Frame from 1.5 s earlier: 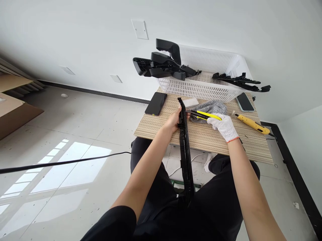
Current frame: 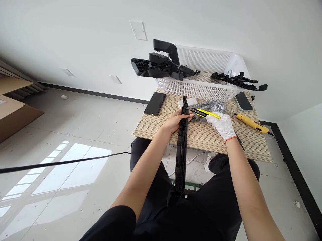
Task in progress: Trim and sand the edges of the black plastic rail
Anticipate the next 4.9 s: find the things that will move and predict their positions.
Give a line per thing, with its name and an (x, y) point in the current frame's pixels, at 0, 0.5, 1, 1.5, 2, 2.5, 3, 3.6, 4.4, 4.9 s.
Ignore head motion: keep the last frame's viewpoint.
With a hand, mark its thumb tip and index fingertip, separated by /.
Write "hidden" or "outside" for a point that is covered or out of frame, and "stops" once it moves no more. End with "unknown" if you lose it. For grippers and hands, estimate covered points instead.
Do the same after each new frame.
long black plastic rail: (182, 147) (182, 145) (182, 145) (182, 142) (181, 139) (179, 136) (181, 137) (185, 138) (181, 136) (181, 136)
left hand: (188, 116)/(189, 111) (184, 106)/(188, 109) (184, 106)/(188, 109) (187, 109)/(189, 108) (190, 113)/(189, 111) (184, 107)/(182, 109) (186, 117)/(183, 110) (191, 116)/(190, 111) (186, 117)/(187, 109) (186, 117)/(187, 110)

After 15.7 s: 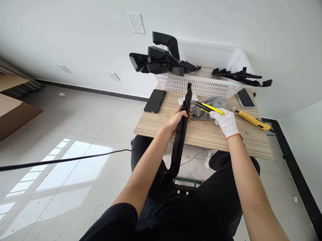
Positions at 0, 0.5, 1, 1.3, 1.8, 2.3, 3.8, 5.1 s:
left hand: (187, 115)/(188, 108) (187, 115)/(188, 109) (187, 115)/(188, 108) (187, 116)/(188, 109) (187, 115)/(188, 108) (189, 106)/(187, 108) (189, 113)/(187, 108) (189, 113)/(187, 108)

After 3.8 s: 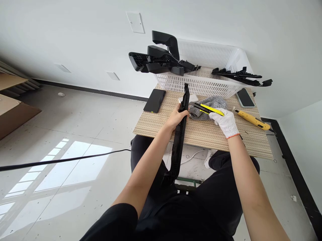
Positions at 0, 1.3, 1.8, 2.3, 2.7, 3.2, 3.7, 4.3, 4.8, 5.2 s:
yellow and black utility knife: (207, 108) (207, 110) (207, 110) (208, 109) (206, 110) (207, 110) (207, 109) (207, 111) (205, 114) (204, 114)

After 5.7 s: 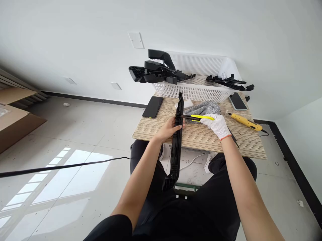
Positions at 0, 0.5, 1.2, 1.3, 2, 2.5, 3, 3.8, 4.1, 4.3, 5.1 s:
yellow and black utility knife: (198, 118) (199, 117) (198, 121) (198, 120) (198, 123) (199, 125) stops
left hand: (184, 125)/(183, 119) (182, 120)/(180, 119) (180, 123)/(182, 118) (179, 125)/(182, 118) (177, 126)/(182, 118) stops
right hand: (200, 120)/(201, 118) (201, 119)/(202, 118) (199, 123)/(201, 121) (200, 123)/(201, 121) (199, 125)/(201, 124) (200, 129)/(202, 127) stops

